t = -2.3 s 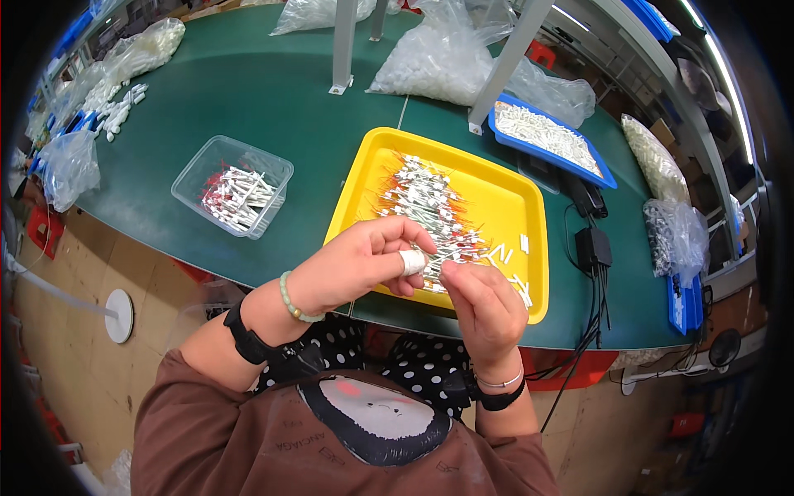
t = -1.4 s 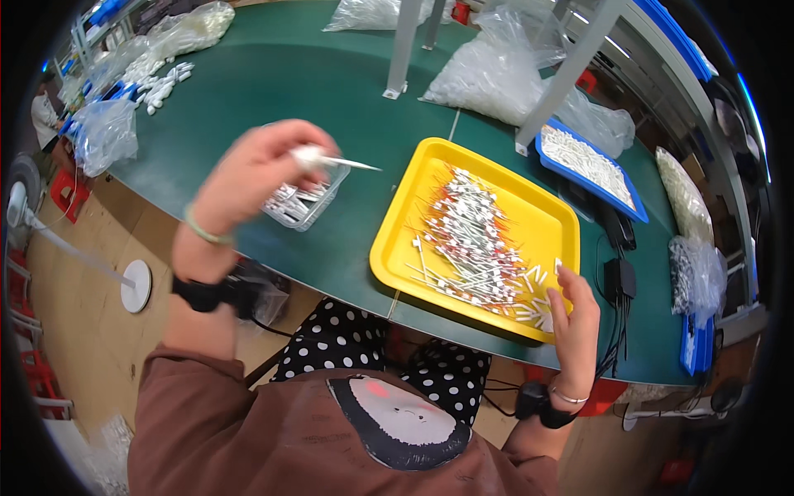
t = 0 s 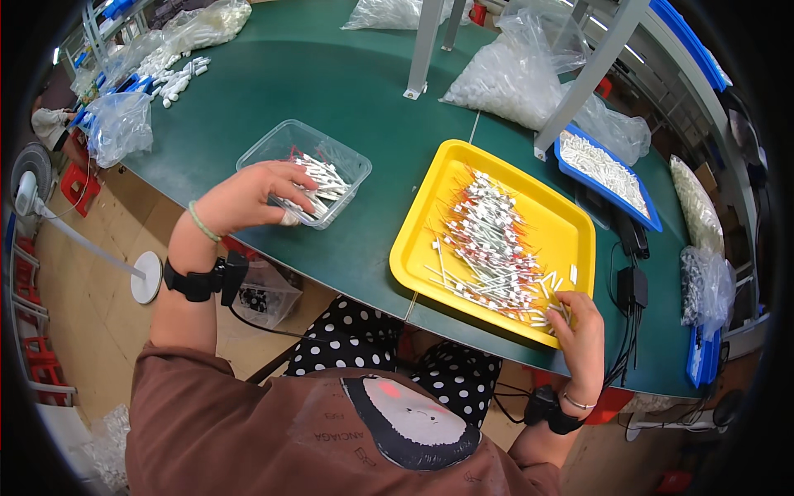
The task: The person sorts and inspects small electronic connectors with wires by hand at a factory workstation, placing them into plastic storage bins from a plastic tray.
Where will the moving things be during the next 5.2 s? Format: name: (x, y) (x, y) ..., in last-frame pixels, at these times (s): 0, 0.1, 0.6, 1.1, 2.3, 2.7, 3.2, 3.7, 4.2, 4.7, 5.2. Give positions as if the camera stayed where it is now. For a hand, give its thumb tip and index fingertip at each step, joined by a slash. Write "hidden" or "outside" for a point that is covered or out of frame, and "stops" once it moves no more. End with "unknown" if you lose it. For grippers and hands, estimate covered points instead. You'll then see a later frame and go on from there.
clear plastic bin of wired connectors: (305, 172) (321, 168) (373, 180) stops
white connector with wires: hidden hidden hidden hidden (476, 290) (360, 177) hidden hidden hidden hidden hidden
left hand: (297, 221)/(315, 205) (309, 216)/(327, 210) (425, 258)/(437, 255) (430, 244)/(444, 230) (461, 283)/(479, 267) (339, 178)/(353, 164) (442, 258)/(457, 249) (426, 246)/(435, 239) (461, 258)/(475, 256) (473, 269)/(484, 266) (467, 271)/(475, 270)
right hand: (551, 316)/(561, 299) (551, 315)/(562, 299) (551, 316)/(557, 303) (557, 308)/(561, 298) (489, 303)/(496, 286) (562, 286)/(569, 273) (552, 299)/(556, 290) (557, 291)/(561, 286) (553, 286)/(558, 282) (523, 297)/(528, 280) (520, 303)/(522, 290)

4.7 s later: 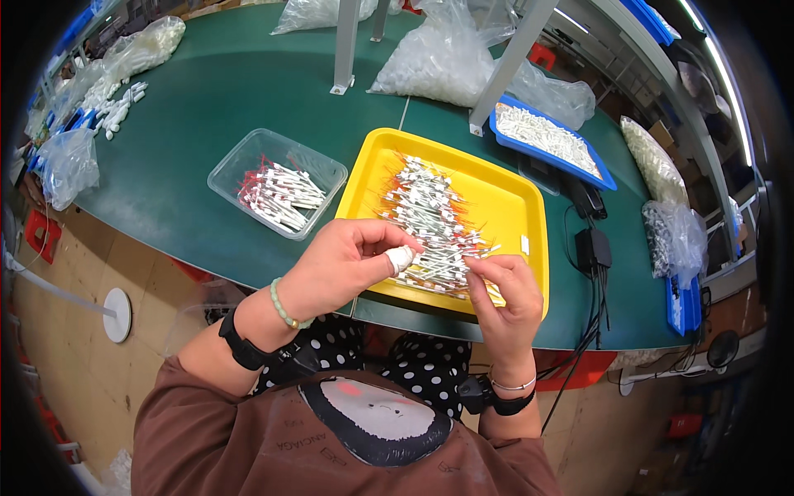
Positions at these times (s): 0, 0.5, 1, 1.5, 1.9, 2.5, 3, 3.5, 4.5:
white connector with wires: (419, 258) (421, 260) (432, 269) (332, 199) hidden hidden hidden hidden hidden
white connector with wires: hidden hidden hidden hidden hidden hidden hidden (371, 215) (411, 253)
left hand: (409, 256)/(421, 250) (404, 258)/(414, 256) (417, 263)/(426, 262) (309, 192)/(321, 191) (293, 183)/(305, 174) (380, 245)/(391, 238) (367, 242)/(380, 232) (344, 214)/(355, 209) (392, 267)/(403, 244)
right hand: (469, 276)/(471, 258) (468, 283)/(467, 269) (447, 288)/(447, 268) (513, 272)/(519, 257) (501, 296)/(510, 290) (518, 285)/(522, 281) (529, 274)/(533, 270) (508, 258)/(510, 250) (447, 268)/(451, 262)

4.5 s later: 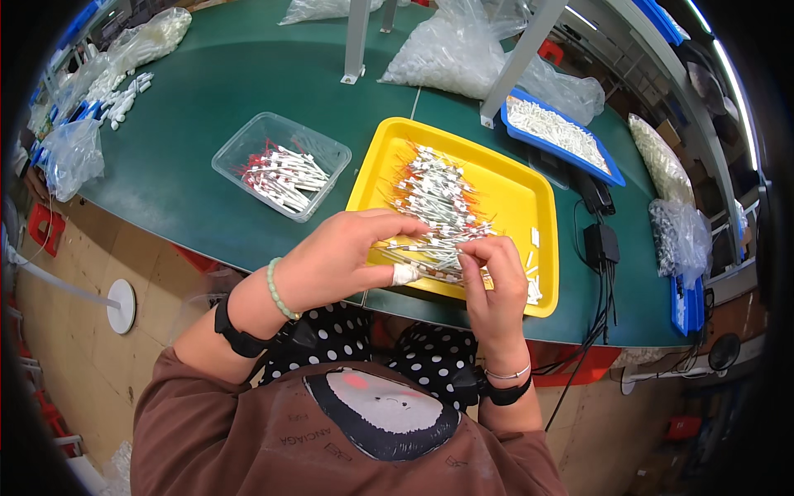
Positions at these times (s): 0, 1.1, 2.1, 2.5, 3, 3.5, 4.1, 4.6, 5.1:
white connector with wires: (424, 242) (434, 259) hidden hidden hidden hidden hidden hidden hidden
white connector with wires: hidden hidden (378, 237) (392, 245) (418, 242) (425, 256) stops
left hand: (405, 256)/(417, 233) (408, 259)/(430, 250) (279, 166)/(289, 153) (379, 237)/(373, 232) (393, 244)/(409, 231) (408, 259)/(422, 249) (407, 261)/(435, 235) (412, 262)/(429, 230) (415, 263)/(433, 235)
right hand: (459, 258)/(463, 253) (441, 276)/(442, 258) (525, 282)/(529, 267) (526, 277)/(526, 269) (491, 263)/(490, 246) (463, 274)/(459, 257) (443, 271)/(453, 262) (439, 266)/(453, 239) (445, 268)/(448, 252)

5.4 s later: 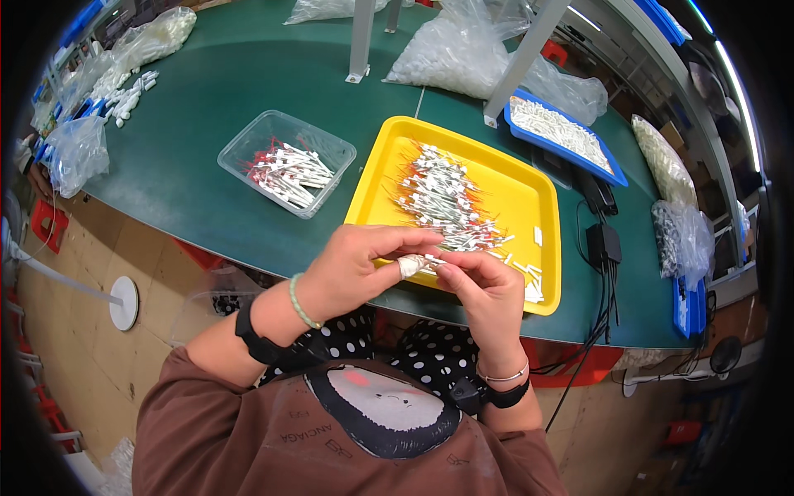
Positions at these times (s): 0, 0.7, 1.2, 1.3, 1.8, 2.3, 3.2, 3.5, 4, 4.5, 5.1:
white connector with wires: hidden hidden hidden (403, 214) (427, 241) (429, 256) (438, 260) (441, 258) (307, 145) hidden hidden
left hand: (414, 264)/(435, 238) (388, 243)/(400, 228) (384, 230)/(393, 221) (382, 221)/(398, 208) (404, 246)/(422, 226) (414, 259)/(423, 243) (423, 257)/(431, 241) (423, 260)/(431, 248) (288, 145)/(302, 130) (402, 225)/(420, 212) (395, 233)/(410, 227)
right hand: (441, 270)/(440, 253) (524, 272)/(528, 265) (538, 258)/(539, 251) (534, 256)/(533, 246) (475, 267)/(473, 251) (472, 276)/(468, 265) (449, 281)/(454, 279) (447, 264)/(458, 258) (529, 275)/(538, 255) (539, 266)/(540, 252) (535, 279)/(537, 272)

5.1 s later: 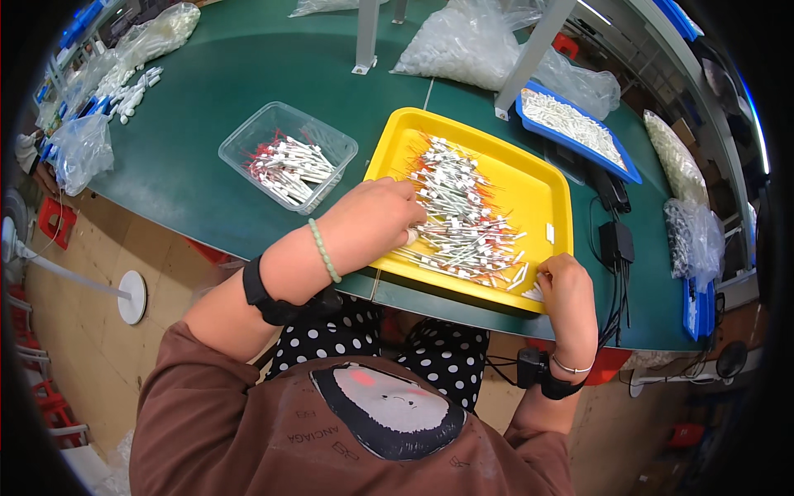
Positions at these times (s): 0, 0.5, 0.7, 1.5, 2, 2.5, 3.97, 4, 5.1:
white connector with wires: hidden (417, 224) (437, 238) (437, 241) (435, 247) (436, 255) hidden hidden hidden
left hand: (401, 228)/(416, 223) (394, 226)/(409, 216) (414, 241)/(433, 230) (415, 245)/(427, 235) (414, 250)/(426, 240) (413, 258)/(425, 249) (414, 231)/(425, 218) (419, 229)/(431, 217) (389, 237)/(409, 228)
right hand: (545, 276)/(546, 269) (518, 261)/(519, 247) (486, 263)/(486, 246) (485, 269)/(483, 251) (478, 269)/(476, 253) (450, 267)/(458, 258) (545, 262)/(549, 258) (546, 261)/(550, 257) (494, 258)/(496, 242)

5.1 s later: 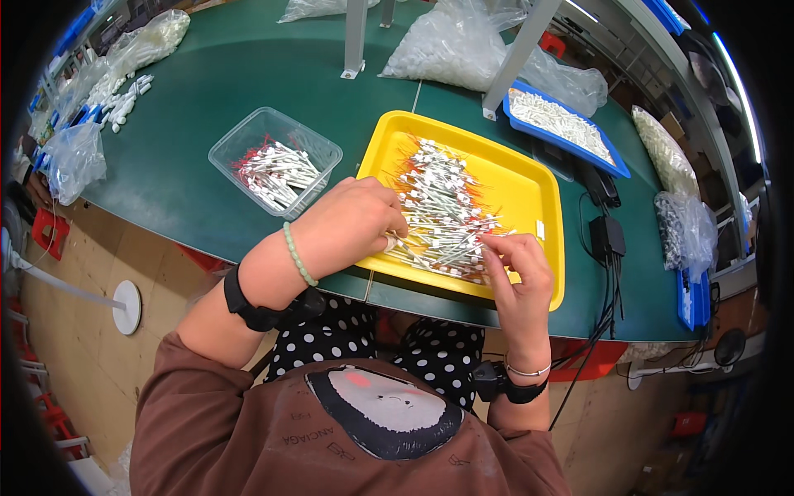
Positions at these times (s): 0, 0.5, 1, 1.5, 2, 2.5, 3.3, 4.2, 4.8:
clear plastic bin of wired connectors: (274, 162) (274, 162) (274, 162) (274, 162) (274, 162) (274, 162) (280, 179) (288, 162) (288, 162)
white connector with wires: (398, 241) (411, 230) (421, 226) (426, 229) (441, 244) (308, 156) hidden hidden hidden
white connector with wires: hidden hidden hidden hidden hidden (380, 225) (380, 225) (395, 231) (425, 237)
left hand: (381, 238)/(400, 229) (387, 231)/(406, 222) (410, 226)/(418, 218) (410, 226)/(419, 220) (424, 243)/(430, 239) (291, 156)/(301, 151) (269, 250)/(285, 205) (362, 222)/(372, 221) (408, 245)/(422, 229)
right hand: (486, 256)/(487, 240) (461, 257)/(461, 241) (461, 263)/(460, 246) (464, 267)/(464, 250) (450, 265)/(453, 242) (494, 263)/(505, 244) (514, 263)/(517, 248) (518, 275)/(518, 269) (484, 256)/(485, 244)

